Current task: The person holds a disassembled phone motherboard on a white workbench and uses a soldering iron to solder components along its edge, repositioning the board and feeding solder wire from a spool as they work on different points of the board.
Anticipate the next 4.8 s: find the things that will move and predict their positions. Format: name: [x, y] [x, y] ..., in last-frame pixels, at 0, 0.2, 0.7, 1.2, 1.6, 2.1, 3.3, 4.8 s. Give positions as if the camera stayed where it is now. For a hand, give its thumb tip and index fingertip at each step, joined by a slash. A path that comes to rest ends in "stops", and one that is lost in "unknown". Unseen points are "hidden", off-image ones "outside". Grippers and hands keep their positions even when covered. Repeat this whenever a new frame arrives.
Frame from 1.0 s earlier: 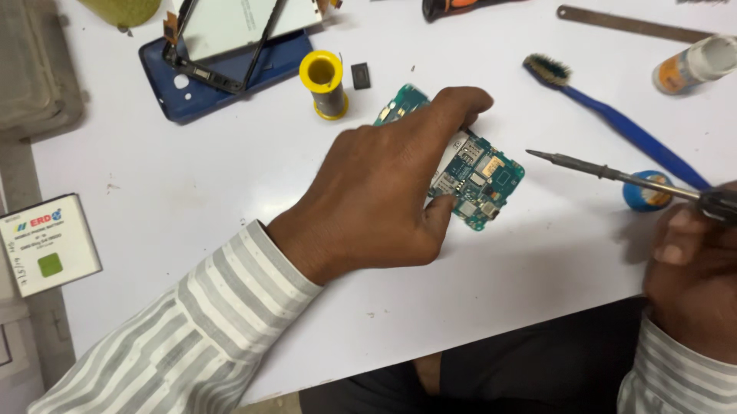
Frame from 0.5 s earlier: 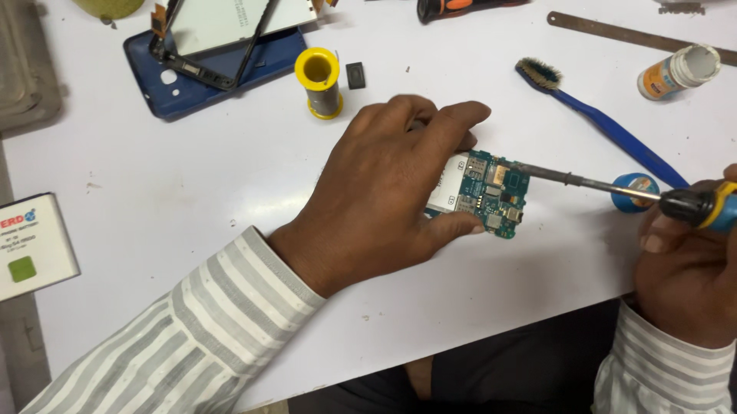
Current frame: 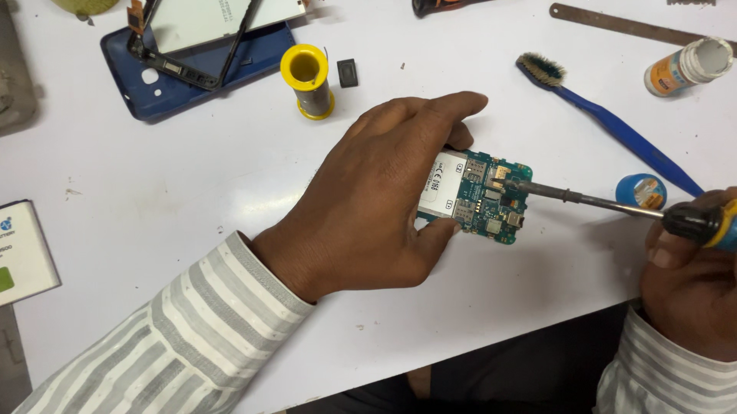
green phone motherboard: [464, 191] [465, 197] [471, 204] [472, 204] [468, 201] stops
soldering iron with blue and yellow handle: [645, 213] [644, 215] [630, 229] [635, 213] [666, 226] [645, 230] [642, 228] [642, 210]
left hand: [447, 226]/[482, 103] [438, 227]/[487, 102] [434, 230]/[488, 104] [431, 229]/[491, 103] stops
right hand: [710, 223]/[667, 240] [690, 213]/[661, 242] [712, 228]/[663, 248] [702, 230]/[671, 232] outside/[696, 246] [730, 244]/[692, 232] [714, 239]/[690, 232] outside/[695, 213]

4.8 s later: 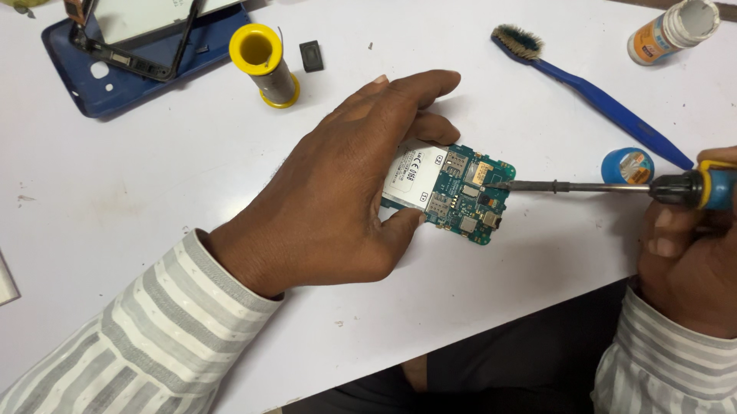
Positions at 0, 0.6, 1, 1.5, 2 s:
left hand: [406, 214]/[453, 80] [403, 214]/[452, 84] [404, 210]/[454, 73] [395, 203]/[450, 64] [421, 203]/[449, 63]
right hand: outside/[688, 188] outside/[685, 186] [733, 167]/[699, 189] [682, 185]/[711, 193] [677, 182]/[701, 194]

